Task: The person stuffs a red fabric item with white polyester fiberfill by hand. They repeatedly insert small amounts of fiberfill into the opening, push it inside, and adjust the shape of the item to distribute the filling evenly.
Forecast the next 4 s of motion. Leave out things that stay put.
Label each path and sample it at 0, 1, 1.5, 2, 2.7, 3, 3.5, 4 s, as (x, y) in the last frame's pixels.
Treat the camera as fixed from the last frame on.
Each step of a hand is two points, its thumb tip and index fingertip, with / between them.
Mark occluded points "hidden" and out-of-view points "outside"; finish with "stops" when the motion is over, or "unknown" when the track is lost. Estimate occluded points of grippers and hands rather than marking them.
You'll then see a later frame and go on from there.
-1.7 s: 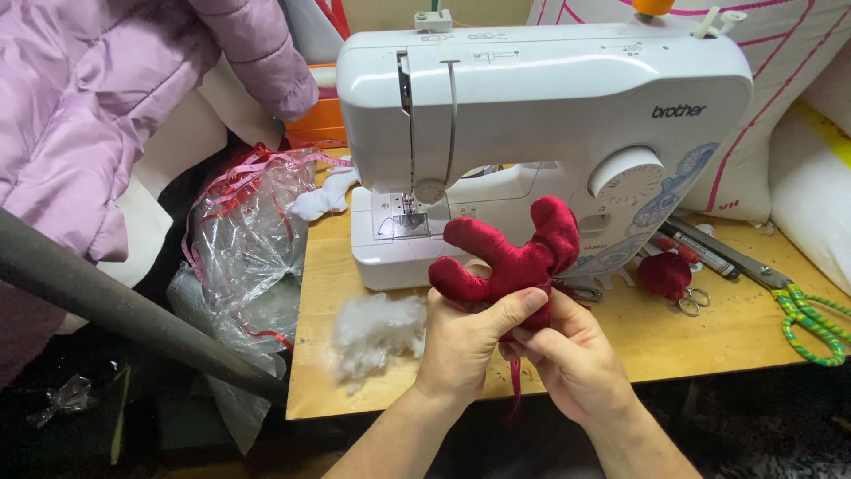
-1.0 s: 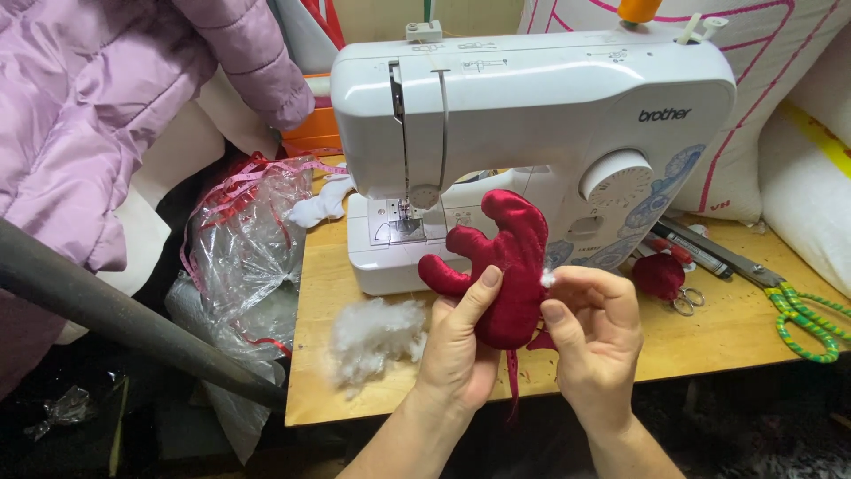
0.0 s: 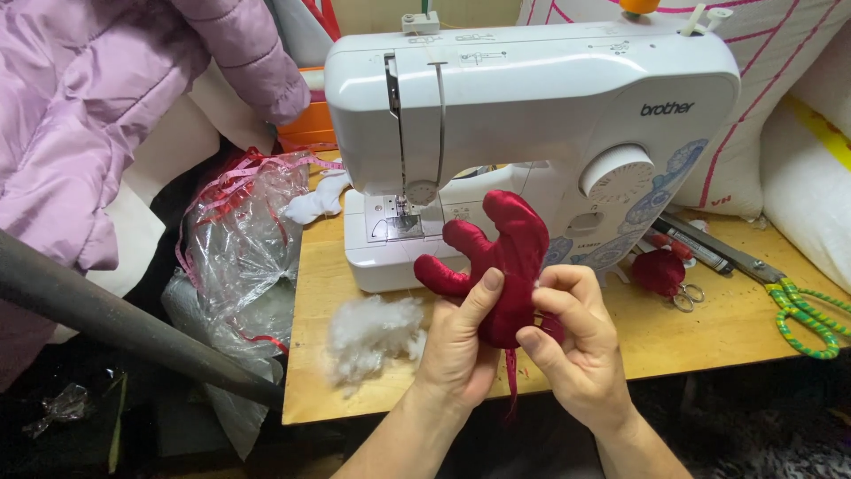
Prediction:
red velvet stuffed animal: (503, 269) (510, 272) (510, 261) (520, 269) (559, 286) (540, 309) (535, 299) (556, 297)
left hand: (500, 272)/(503, 258) (531, 288)/(531, 272) (521, 269)/(516, 251) (551, 280)/(542, 278) (460, 282)/(467, 210) (495, 309)/(505, 195) (523, 281)/(528, 285) (563, 295)/(560, 316)
right hand: (524, 333)/(522, 304) (541, 292)/(515, 248) (533, 296)/(518, 266) (536, 343)/(501, 274) (568, 273)/(542, 263) (561, 303)/(537, 277) (514, 354)/(506, 293) (564, 348)/(533, 292)

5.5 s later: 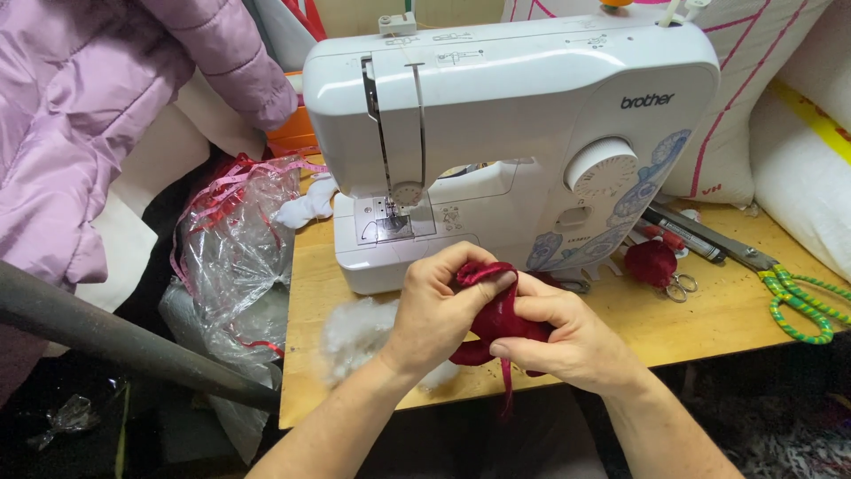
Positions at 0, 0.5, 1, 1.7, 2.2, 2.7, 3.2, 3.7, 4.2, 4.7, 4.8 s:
red velvet stuffed animal: (500, 314) (507, 333) (506, 289) (505, 277) (503, 303) (502, 324) (485, 313) (494, 293) (489, 294) stops
left hand: (510, 274)/(503, 283) (528, 289)/(520, 295) (515, 298)/(514, 275) (477, 268)/(479, 269) (512, 268)/(511, 273) (508, 286)/(503, 289) (458, 254)/(458, 270) (420, 271)/(432, 266) (452, 309)/(460, 280) (497, 343)/(493, 318) (514, 353)/(504, 331)
right hand: (490, 344)/(500, 347) (492, 372)/(511, 375) (507, 323)/(514, 337) (506, 330)/(489, 288) (517, 328)/(493, 321) (508, 355)/(491, 348) (510, 341)/(495, 319) (519, 308)/(507, 255) (509, 313)/(504, 253) (515, 304)/(500, 255) (509, 290)/(509, 268)

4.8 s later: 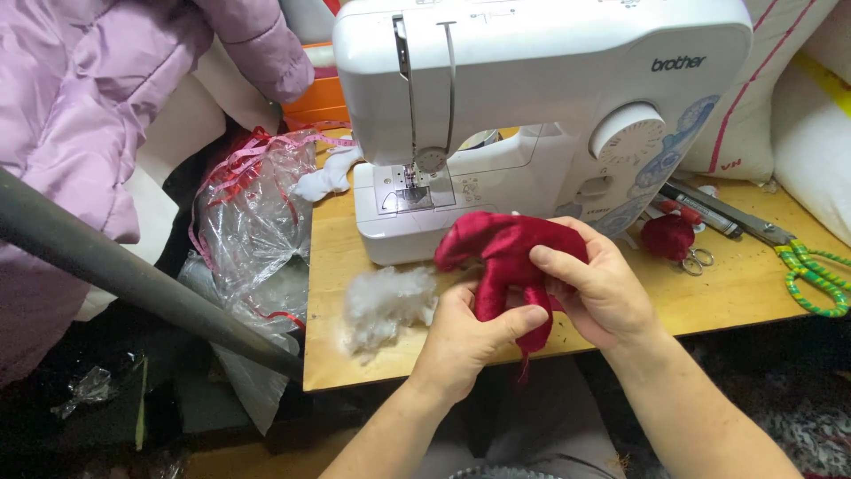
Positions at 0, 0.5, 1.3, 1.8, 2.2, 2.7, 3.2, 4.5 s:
red velvet stuffed animal: (512, 253) (519, 242) (512, 262) (514, 254) (515, 254) (532, 261) (509, 280) (535, 233)
white fiberfill wad: (388, 306) (388, 306) (388, 306) (388, 306) (388, 306) (438, 312) (442, 276) (501, 274)
left hand: (541, 311)/(529, 292) (497, 285)/(489, 259) (520, 276)/(507, 255) (502, 259)/(489, 247) (520, 270)/(514, 261) (428, 272)/(432, 255) (437, 283)/(439, 278) (497, 266)/(515, 250)
right hand: (535, 253)/(534, 233) (540, 262)/(546, 202) (517, 290)/(519, 273) (525, 273)/(538, 252) (539, 265)/(537, 259) (564, 256)/(556, 251) (527, 267)/(521, 262) (514, 263)/(511, 266)

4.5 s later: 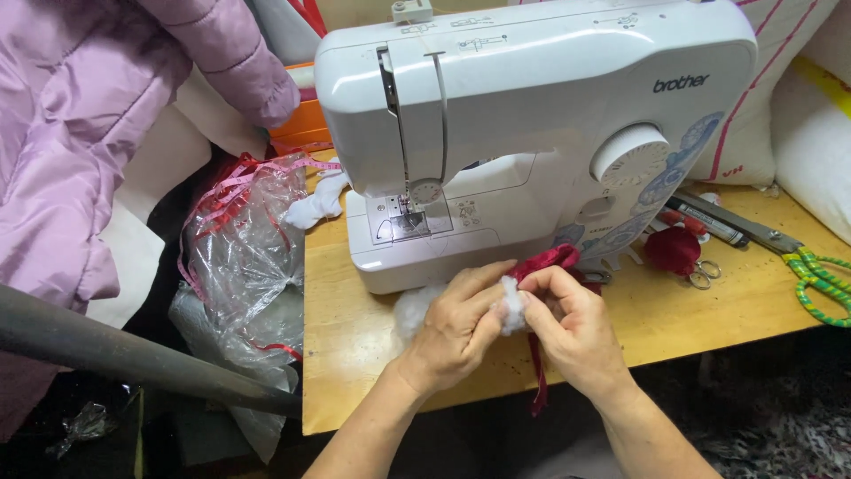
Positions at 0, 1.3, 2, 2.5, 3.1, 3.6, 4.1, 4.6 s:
red velvet stuffed animal: (540, 266) (510, 262) (531, 260) (530, 254) (525, 263) (531, 265) (530, 273) (535, 263)
white fiberfill wad: (505, 306) (489, 303) (488, 286) (481, 293) (485, 326) (513, 334) (499, 333) (513, 334)
left hand: (502, 305)/(520, 284) (496, 290)/(499, 265) (482, 316)/(509, 281) (474, 369)/(448, 287) (469, 314)/(479, 305) (519, 317)/(513, 299) (498, 304)/(496, 331) (505, 305)/(512, 296)
right hand: (519, 297)/(516, 299) (514, 284)/(507, 286) (511, 290)/(510, 295) (529, 271)/(522, 273) (507, 302)/(497, 297) (523, 294)/(521, 294) (509, 305)/(507, 313) (528, 290)/(526, 295)

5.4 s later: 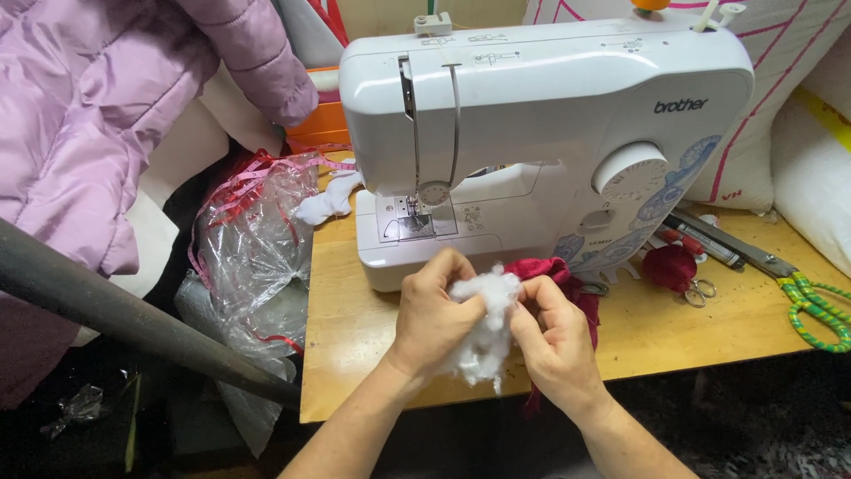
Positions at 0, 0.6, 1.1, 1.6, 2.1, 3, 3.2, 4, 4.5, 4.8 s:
red velvet stuffed animal: (532, 274) (545, 264) (512, 265) (517, 264) (494, 266) (522, 257) (518, 263) (514, 250) (523, 247) (517, 256)
white fiberfill wad: (488, 325) (493, 304) (486, 344) (487, 350) (485, 351) (498, 328) (482, 327) (495, 316) (507, 306) (498, 314)
left hand: (479, 298)/(469, 286) (489, 303)/(507, 296) (486, 314)/(494, 306) (503, 303)/(496, 268) (475, 299)/(471, 286) (498, 286)/(505, 291) (489, 289)/(465, 271) (488, 286)/(496, 277) (486, 322)/(510, 290) (490, 304)/(487, 302)
right hand: (508, 305)/(504, 309) (520, 300)/(522, 308) (517, 301)/(516, 310) (520, 303)/(520, 306) (506, 304)/(505, 313) (517, 289)/(514, 296) (506, 299)/(506, 307) (516, 282)/(513, 289) (521, 280)/(521, 287) (514, 287)/(513, 293)

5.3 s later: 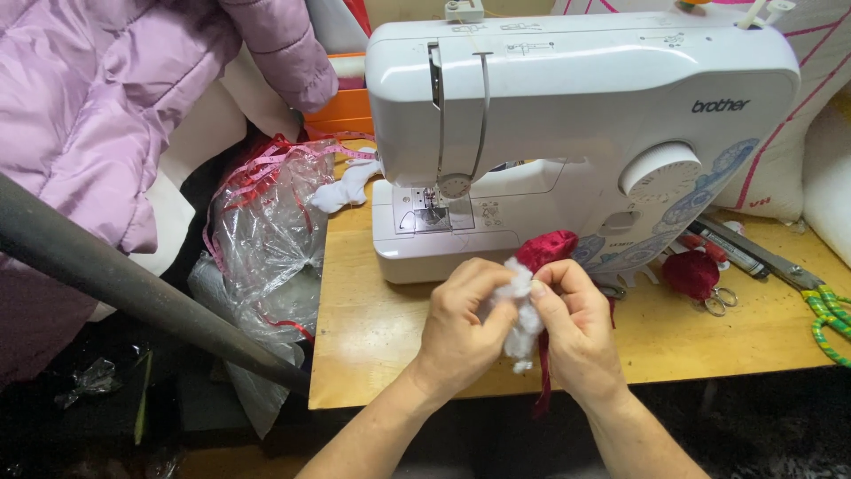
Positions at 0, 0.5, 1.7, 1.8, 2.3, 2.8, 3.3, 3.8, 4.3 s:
red velvet stuffed animal: (540, 253) (530, 250) (526, 251) (524, 253) (523, 251) (520, 255) (535, 243) (517, 254) (519, 298)
white fiberfill wad: (520, 311) (516, 301) (499, 286) (502, 293) (502, 292) (475, 275) (512, 280) (491, 287) (474, 293)
left hand: (507, 300)/(525, 288) (505, 293)/(506, 296) (499, 285)/(483, 258) (516, 297)/(506, 266) (495, 311)/(498, 292) (491, 284)/(463, 259) (485, 329)/(516, 286) (485, 286)/(475, 290) (482, 300)/(493, 262)
right hand: (536, 285)/(534, 290) (530, 276)/(522, 279) (525, 281)/(517, 284) (520, 284)/(513, 291) (518, 281)/(512, 287) (510, 294)/(511, 303) (533, 278)/(533, 288) (511, 297)/(511, 307) (515, 298)/(512, 269)

